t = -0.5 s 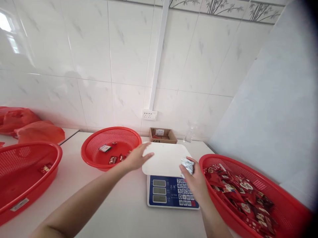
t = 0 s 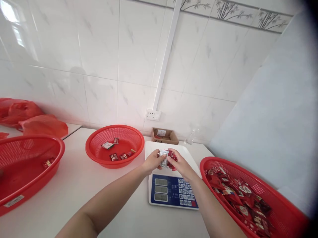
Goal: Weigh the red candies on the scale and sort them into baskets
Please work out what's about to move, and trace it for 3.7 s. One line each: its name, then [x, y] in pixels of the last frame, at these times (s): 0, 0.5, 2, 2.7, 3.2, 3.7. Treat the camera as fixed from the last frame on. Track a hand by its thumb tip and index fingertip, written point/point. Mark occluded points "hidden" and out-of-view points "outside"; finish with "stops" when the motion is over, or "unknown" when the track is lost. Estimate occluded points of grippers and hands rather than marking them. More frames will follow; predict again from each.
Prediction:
silver snack packet: [163, 156] [157, 153] stops
large plain red snack packet: hidden hidden hidden [187, 163] [162, 165] [162, 165]
left hand: [166, 155]/[166, 155] [157, 154]/[158, 146] [136, 181]/[138, 177] [138, 188]/[140, 184] [131, 191]/[134, 185] [137, 193]/[140, 187]
right hand: [168, 156]/[168, 148] [176, 159]/[174, 146] unknown

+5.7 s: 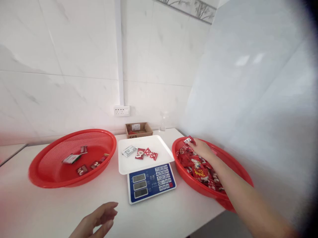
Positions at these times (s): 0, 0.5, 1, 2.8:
red candy packet with white label: [189, 141] [136, 164] stops
red plastic basket: [75, 157] [75, 157] [75, 157] outside
right hand: [188, 142]/[187, 141] [145, 153]/[139, 151] [174, 159]/[174, 150] unknown

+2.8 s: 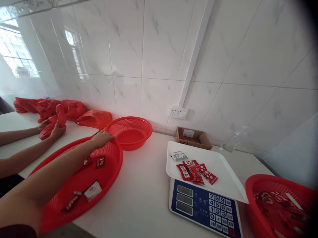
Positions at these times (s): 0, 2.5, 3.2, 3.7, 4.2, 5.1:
red candy packet with white logo: [191, 164] [191, 164] [195, 166] [163, 176] [136, 194] [160, 185]
red polka-dot candy packet: [207, 174] [207, 174] [207, 174] [209, 169] [186, 149] [134, 149]
red candy packet with white label: [185, 172] [185, 172] [169, 176] [157, 180] [132, 197] [153, 180]
red plastic basket: [77, 182] [79, 157] stops
left hand: [108, 140]/[115, 140] [180, 156]/[183, 149] [195, 170]/[197, 166] [164, 172]/[164, 170] [137, 184]/[139, 188] [158, 177]/[160, 175]

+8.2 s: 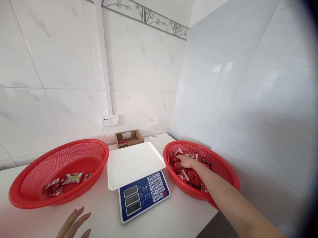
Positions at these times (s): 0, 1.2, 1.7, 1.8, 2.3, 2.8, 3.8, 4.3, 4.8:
handful of small red candies: hidden hidden hidden hidden [156, 150] [134, 164] stops
small orange-red candy: hidden hidden hidden hidden hidden [138, 151] [143, 150] [141, 157] [142, 160]
right hand: [178, 168]/[174, 160] [181, 161]/[181, 162] [172, 163]/[174, 162] [175, 165]/[175, 163] [155, 154]/[157, 153] [135, 158]/[136, 159] [136, 151]/[136, 152] [138, 158]/[135, 159] [139, 164]/[131, 166]

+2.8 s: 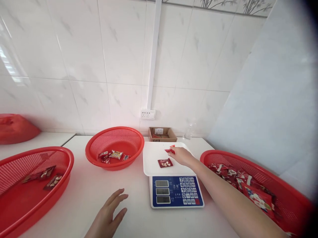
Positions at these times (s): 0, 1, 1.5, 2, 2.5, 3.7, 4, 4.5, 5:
small orange-red candy: [172, 147] [179, 148] [175, 154] [175, 158] [174, 162] [180, 159] stops
left hand: [122, 207]/[128, 197] [129, 206]/[136, 195] [129, 206]/[136, 196] [129, 207]/[136, 198] [131, 207]/[137, 196] [136, 204]/[140, 195] [135, 204]/[139, 194] [142, 209]/[146, 197] [146, 208]/[149, 197]
right hand: [169, 154]/[170, 154] [172, 147]/[171, 148] [172, 154]/[168, 154] [173, 161]/[164, 160] [177, 157]/[169, 157] [183, 156]/[178, 153] [213, 167]/[211, 165] [224, 191]/[220, 186] [234, 166]/[229, 162]

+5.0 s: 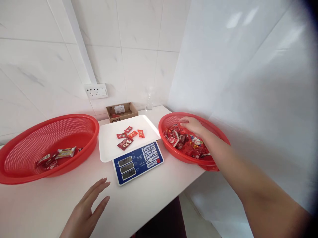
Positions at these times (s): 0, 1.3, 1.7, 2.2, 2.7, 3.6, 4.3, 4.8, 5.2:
small orange-red candy: [141, 134] [141, 134] [141, 134] [138, 132] [134, 130] [139, 125] [126, 211] [119, 205] [116, 205]
red and yellow snack packet: [182, 126] [131, 147] [133, 142] [127, 141] [135, 140] stops
left hand: [106, 198]/[109, 184] [94, 207]/[101, 193] [91, 210]/[98, 194] [92, 209]/[99, 193] [91, 211]/[97, 195] [89, 213]/[95, 197] [125, 213]/[127, 220] [112, 203]/[119, 213] [109, 203]/[115, 214]
right hand: [181, 124]/[178, 122] [136, 140]/[134, 140] [140, 135]/[136, 134] [128, 138]/[127, 137] [131, 132]/[127, 131] [135, 129]/[135, 126] [128, 217]/[116, 216] unknown

